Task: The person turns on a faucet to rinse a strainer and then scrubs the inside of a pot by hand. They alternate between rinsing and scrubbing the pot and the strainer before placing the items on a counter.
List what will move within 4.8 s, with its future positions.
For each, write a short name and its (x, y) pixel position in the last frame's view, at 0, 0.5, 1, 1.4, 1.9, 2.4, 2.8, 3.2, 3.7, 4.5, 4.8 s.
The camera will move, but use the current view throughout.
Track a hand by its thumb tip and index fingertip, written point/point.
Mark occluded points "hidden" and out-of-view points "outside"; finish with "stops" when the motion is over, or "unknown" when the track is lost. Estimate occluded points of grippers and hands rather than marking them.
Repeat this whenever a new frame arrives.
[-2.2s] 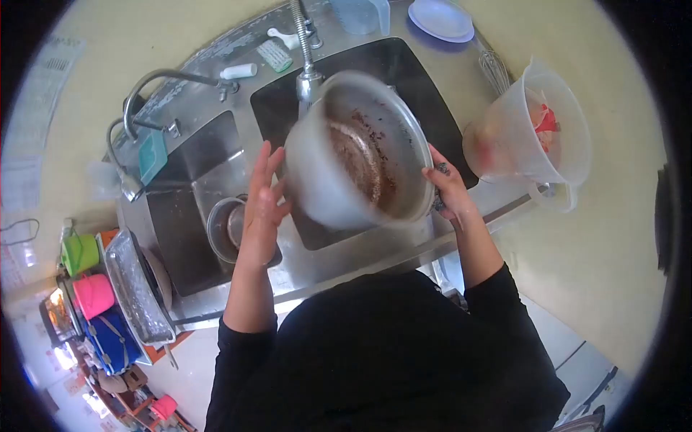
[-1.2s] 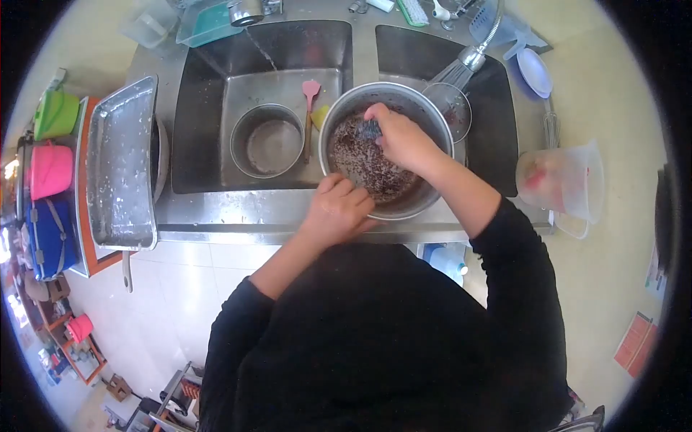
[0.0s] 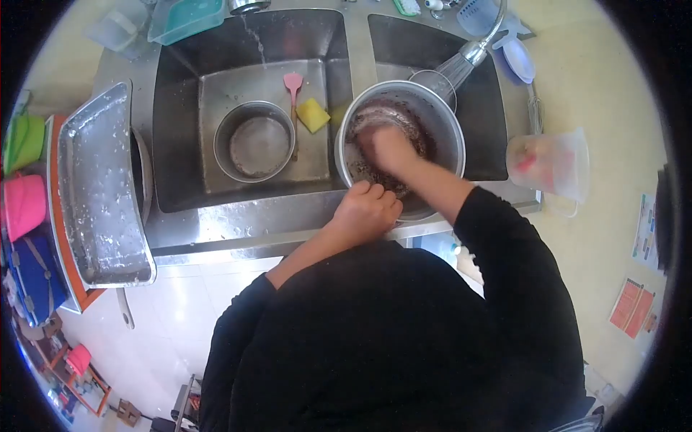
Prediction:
large aluminum pot: (399, 149) (402, 151) (406, 153) (408, 153) (407, 148) (406, 149) (408, 149) (411, 150) (411, 149) (412, 155) (413, 156)
steel wool scrubber: (364, 144) (361, 130) (357, 144) (372, 126) (369, 163) (380, 136) (379, 126) (383, 150) (380, 131) (391, 167) (411, 125)
left hand: (388, 214)/(385, 213) (391, 215)/(388, 213) (392, 224)/(391, 215) (395, 226)/(394, 216) (401, 216)/(397, 211) (404, 212)/(401, 211) (403, 209)/(401, 211) (405, 208)/(402, 209) (407, 208)/(405, 210) (406, 214)/(404, 216) (407, 214)/(405, 217)
right hand: (368, 148)/(366, 145) (368, 135)/(364, 132) (366, 145)/(364, 143) (380, 140)/(373, 131) (384, 164)/(376, 156) (389, 147)/(381, 141) (385, 132)/(380, 125) (398, 150)/(387, 144) (388, 142)/(382, 140) (400, 163)/(399, 161) (413, 140)/(409, 137)

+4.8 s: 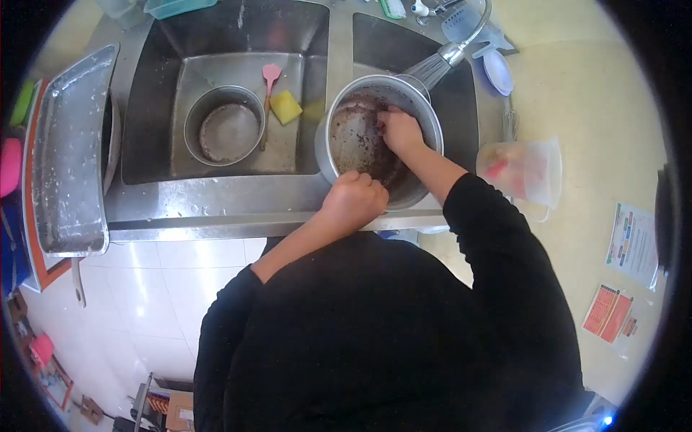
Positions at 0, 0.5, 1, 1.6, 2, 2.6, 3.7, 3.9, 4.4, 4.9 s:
large aluminum pot: (381, 141) (381, 144) (381, 150) (389, 146) (383, 157) (390, 164) stops
steel wool scrubber: (382, 118) (361, 132) (358, 135) (334, 151) (341, 162) (335, 144) (341, 134) (330, 150) (365, 171) (327, 159)
left hand: (371, 200)/(368, 203) (373, 203)/(370, 206) (376, 208)/(372, 211) (379, 221)/(385, 205) (370, 224)/(373, 214) (365, 230)/(366, 220) (372, 228)/(370, 217) (371, 222)/(372, 214) (360, 227)/(366, 218) (361, 223)/(361, 222)
right hand: (383, 132)/(379, 129) (368, 140)/(366, 139) (365, 144)/(362, 143) (346, 174)/(331, 164) (348, 174)/(337, 158) (340, 128)/(343, 127) (345, 124)/(344, 120) (335, 152)/(327, 147) (382, 178)/(372, 168) (332, 144)/(333, 141)

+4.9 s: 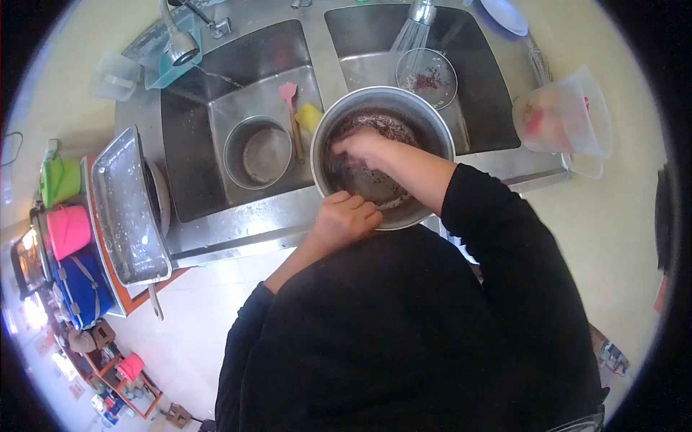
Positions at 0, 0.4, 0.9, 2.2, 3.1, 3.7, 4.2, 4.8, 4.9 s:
large aluminum pot: (382, 157) (388, 155) (389, 152) (388, 153) (392, 150) (397, 147) (398, 150) (398, 153) (393, 152)
steel wool scrubber: (338, 163) (351, 136) (356, 124) (365, 167) (360, 144) (367, 155) (375, 146) (385, 135) (374, 137)
left hand: (369, 221)/(366, 221) (375, 217)/(372, 218) (381, 214)/(378, 217) (373, 219)/(364, 212) (382, 204)/(378, 207) (390, 208)/(387, 210) (391, 206)/(388, 209) (396, 209)/(391, 212) (405, 218)/(401, 217)
right hand: (337, 149)/(341, 144) (349, 132)/(354, 129) (359, 144)/(359, 141) (376, 175)/(361, 160) (365, 148)/(359, 146) (366, 149)/(366, 146) (375, 178)/(374, 176) (390, 142)/(383, 136) (384, 143)/(377, 137)

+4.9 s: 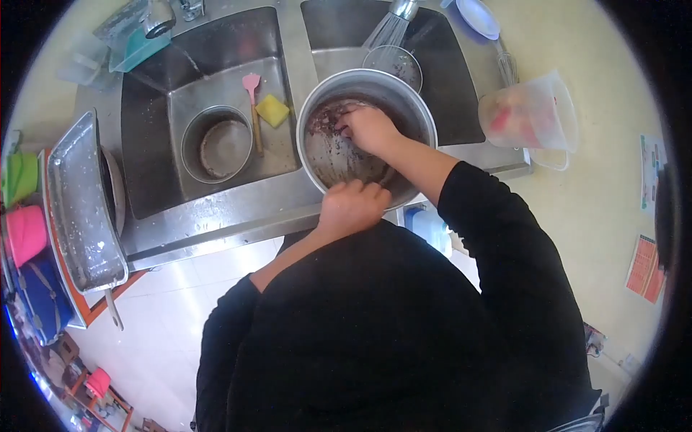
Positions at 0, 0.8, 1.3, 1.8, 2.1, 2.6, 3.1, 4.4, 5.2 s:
large aluminum pot: (367, 139) (376, 137) (377, 135) (373, 138) (374, 139) (374, 140) (367, 139) (362, 137) (387, 51)
steel wool scrubber: (343, 126) (342, 112) (331, 142) (327, 126) (333, 154) (328, 125) (327, 151) (324, 115) (393, 52)
left hand: (378, 207)/(375, 206) (364, 202)/(359, 205) (371, 203)/(366, 206) (370, 204)/(365, 207) (370, 205)/(364, 209) (371, 205)/(366, 207) (372, 203)/(367, 207) (346, 206)/(342, 200) (383, 93)/(379, 87)
right hand: (353, 132)/(345, 126) (345, 129)/(350, 104) (337, 147)/(330, 138) (330, 136)/(329, 126) (335, 156)/(333, 150) (326, 130)/(334, 124) (330, 149)/(331, 142) (326, 126)/(328, 120) (389, 33)/(378, 36)

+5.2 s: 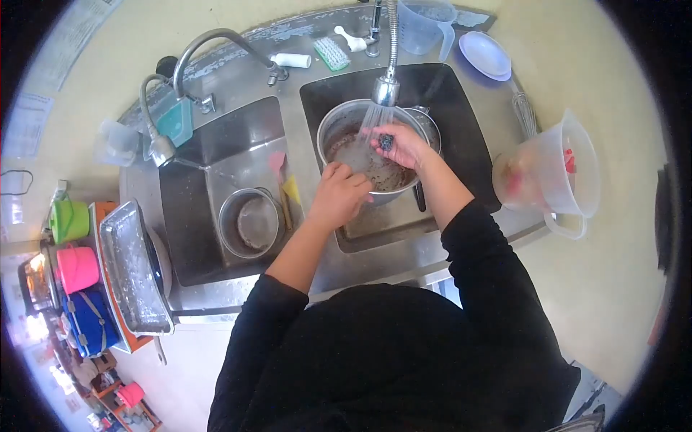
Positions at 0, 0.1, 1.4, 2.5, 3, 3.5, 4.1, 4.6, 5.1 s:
large aluminum pot: (371, 151) (373, 147) (376, 151) (401, 145) (390, 171) (380, 166) (379, 152) (405, 144) (426, 121)
steel wool scrubber: (385, 141) (386, 137) (386, 145) (451, 158) (449, 146) hidden hidden hidden (457, 160)
left hand: (370, 198)/(365, 193) (370, 194)/(364, 190) (371, 200)/(363, 196) (347, 175)/(338, 160) (367, 201)/(367, 197) (368, 192)/(373, 186) (342, 183)/(331, 179) (292, 205)/(298, 196) (293, 203)/(298, 194)
right hand: (377, 123)/(368, 125) (376, 122)/(369, 124) (374, 127)/(377, 138) (451, 143)/(454, 148) (436, 133)/(442, 134) (400, 211)/(402, 204) (399, 173)/(398, 171) (437, 142)/(435, 145) (470, 134)/(463, 130)

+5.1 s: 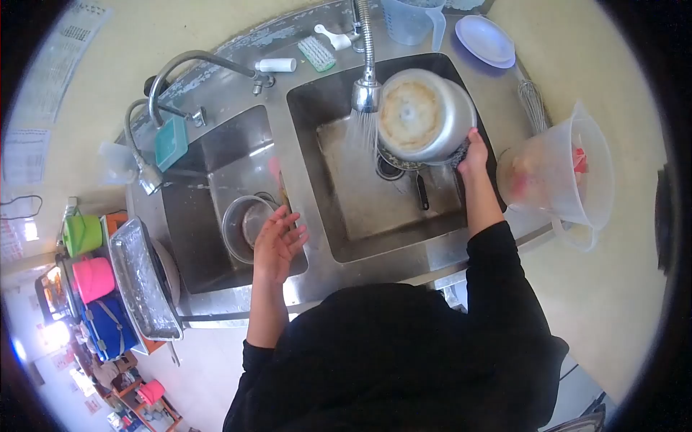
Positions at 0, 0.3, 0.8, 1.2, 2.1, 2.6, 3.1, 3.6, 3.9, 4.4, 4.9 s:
large aluminum pot: (424, 117) (439, 124) (368, 180) (374, 175) (377, 178) (375, 164) (384, 180) (383, 190) (379, 188) (367, 183) (370, 180)
steel wool scrubber: (458, 158) (480, 171) (428, 171) (383, 172) (357, 200) (355, 175) (353, 158) (369, 159) (386, 193) (378, 171) (360, 208)
left hand: (278, 221)/(285, 209) (298, 218)/(306, 209) (348, 219)/(359, 217) (348, 213)/(344, 204) (352, 214)/(352, 207) (346, 209)/(338, 190) (355, 219)/(354, 205) (354, 222)/(344, 201) (349, 223)/(325, 184) (344, 222)/(320, 190) (347, 212)/(322, 176)
right hand: (472, 129)/(465, 125) (484, 134)/(478, 136) (383, 238)/(388, 230) (384, 156)/(394, 132) (369, 188)/(364, 183) (360, 179)/(358, 168) (344, 160)/(348, 154) (382, 167)/(380, 162) (389, 199)/(392, 197) (386, 186)/(385, 182) (360, 216)/(356, 211)

